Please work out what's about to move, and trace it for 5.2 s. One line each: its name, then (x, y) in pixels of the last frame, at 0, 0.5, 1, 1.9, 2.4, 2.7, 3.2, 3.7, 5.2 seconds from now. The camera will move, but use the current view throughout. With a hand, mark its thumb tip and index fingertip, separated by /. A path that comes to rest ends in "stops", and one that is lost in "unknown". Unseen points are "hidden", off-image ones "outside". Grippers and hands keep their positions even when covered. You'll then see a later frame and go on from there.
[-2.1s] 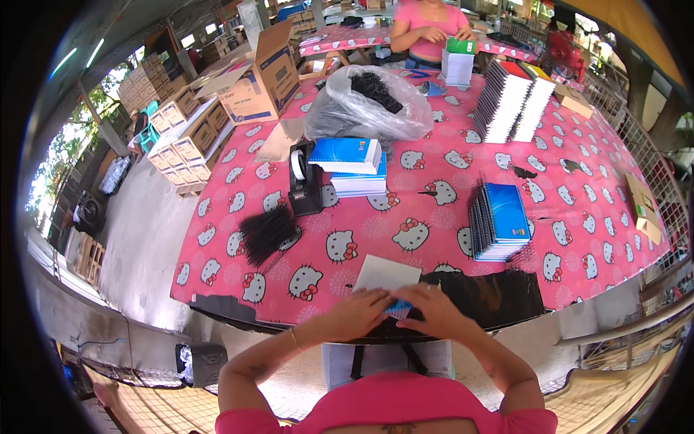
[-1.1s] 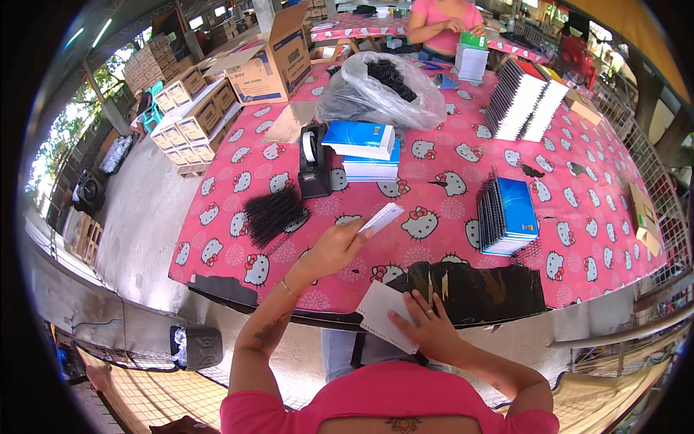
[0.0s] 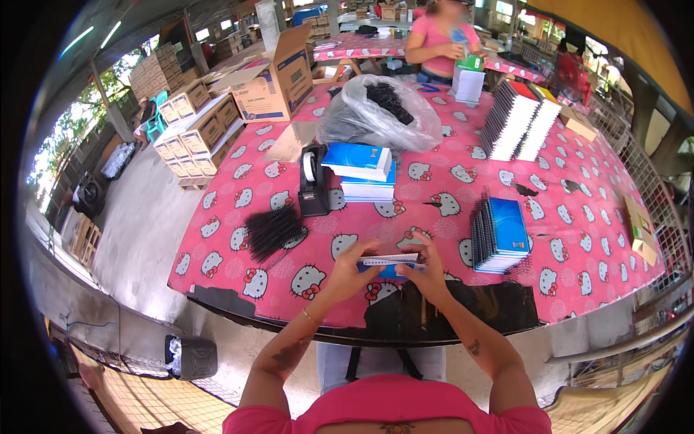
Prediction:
left hand: (379, 269)/(379, 244) (370, 270)/(377, 257) (387, 277)/(394, 256) (366, 281)/(365, 274) (354, 276)/(352, 254) (363, 277)/(353, 249) (379, 282)/(387, 257) (373, 280)/(378, 253) (351, 264)/(354, 259)
right hand: (398, 270)/(414, 235) (392, 273)/(406, 244) (392, 272)/(403, 247) (394, 270)/(401, 254) stops

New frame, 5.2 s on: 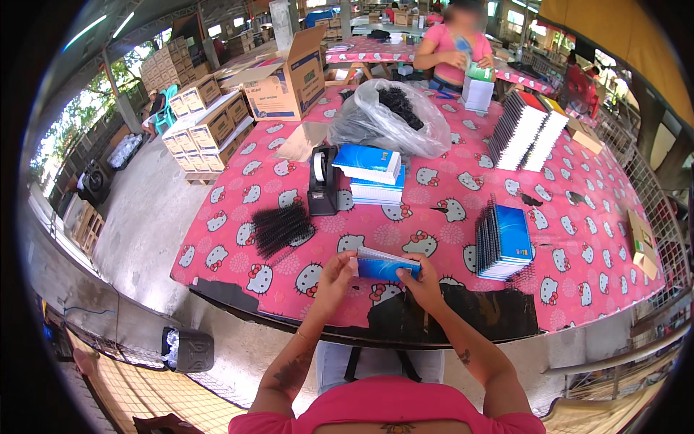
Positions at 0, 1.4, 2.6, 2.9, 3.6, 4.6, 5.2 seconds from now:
blue-covered notebook: (387, 267) (392, 273) (398, 275) (388, 274) (394, 272) (396, 274) (397, 281)
black spiral binding coil: hidden hidden hidden hidden (356, 256) (371, 254) (388, 255)
left hand: (356, 264)/(359, 258) (365, 274)/(366, 265) (381, 282)/(380, 253) (363, 276)/(358, 256) (354, 265)/(356, 255) (384, 285)/(366, 247) (395, 290)/(380, 246)

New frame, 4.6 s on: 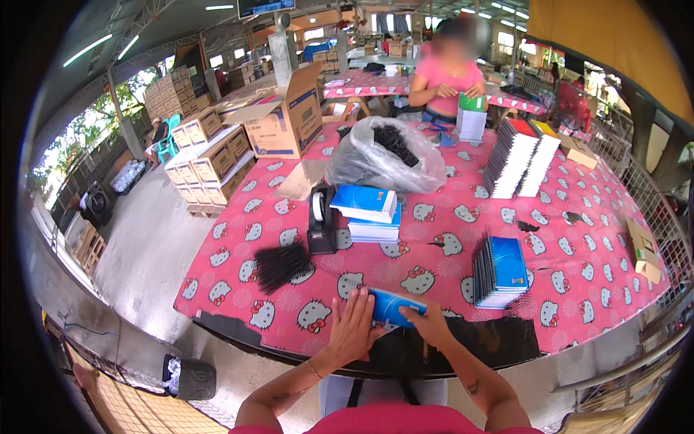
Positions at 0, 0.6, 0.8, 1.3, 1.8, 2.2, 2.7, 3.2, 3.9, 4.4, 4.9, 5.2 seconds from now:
blue-covered notebook: (396, 308) (398, 315) (401, 308) (397, 307) (392, 308) (402, 309) (400, 310) (410, 315) (490, 274) (507, 258) (506, 260) (504, 265)
black spiral binding coil: (371, 290) (387, 291) (393, 291) (390, 294) (390, 298) (405, 306) (405, 307) (413, 308) (469, 273) (494, 257) hidden hidden
left hand: (384, 319)/(365, 284) (394, 323)/(379, 282) (402, 338)/(390, 295) (407, 336)/(396, 298) (409, 342)/(404, 306) (405, 320)/(406, 297) (408, 312)/(409, 300) (409, 311)/(406, 303) (432, 336)/(446, 310) outside outside outside
right hand: (400, 309)/(397, 298) (399, 315)/(395, 302) (403, 314)/(399, 307) (400, 316)/(397, 310) (402, 313)/(397, 305) (397, 314)/(395, 308) (403, 317)/(402, 302) (421, 312)/(420, 306) (493, 278)/(508, 252) (510, 260)/(527, 243) (482, 257)/(504, 228) (483, 258)/(497, 235)

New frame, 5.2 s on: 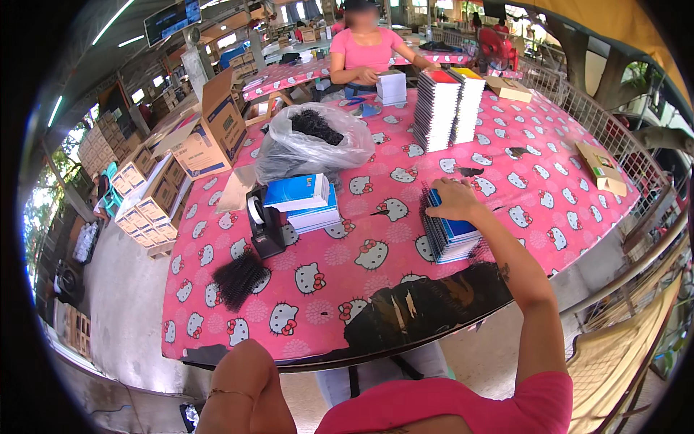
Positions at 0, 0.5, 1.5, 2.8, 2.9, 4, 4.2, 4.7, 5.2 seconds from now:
stack of unbound blue notebooks: (296, 192) (296, 192) (298, 192) (334, 249) stops
black spiral binding coil: hidden hidden hidden hidden hidden hidden (244, 281) (316, 284) (318, 280)
left hand: outside outside (281, 187)/(275, 186) (318, 255)/(300, 236) (315, 251)/(295, 234) (261, 280)/(254, 277) (262, 281)/(255, 277) (322, 290)/(321, 282) (321, 285)/(318, 277)
right hand: (428, 214)/(437, 188) (378, 224)/(384, 185) (313, 229)/(327, 192) (345, 251)/(350, 240) (342, 246)/(349, 241) (375, 283)/(369, 272) (374, 284)/(367, 274) stops

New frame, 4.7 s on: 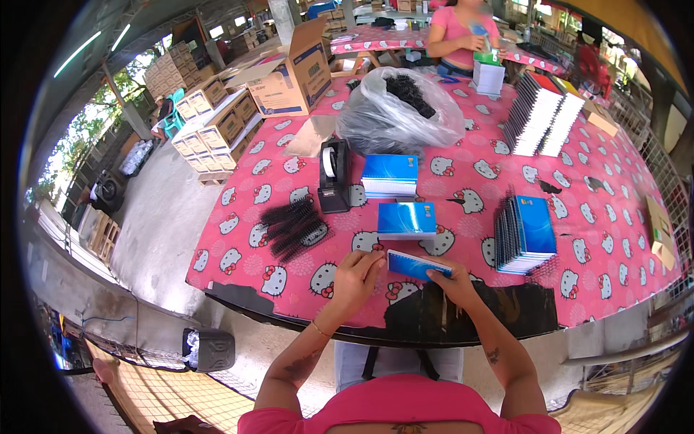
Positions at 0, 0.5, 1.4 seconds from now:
left hand: (379, 263)/(381, 255) (380, 258)/(380, 249) (416, 288)/(401, 248)
right hand: (428, 273)/(424, 259) (427, 273)/(423, 260) (442, 270)/(438, 257)

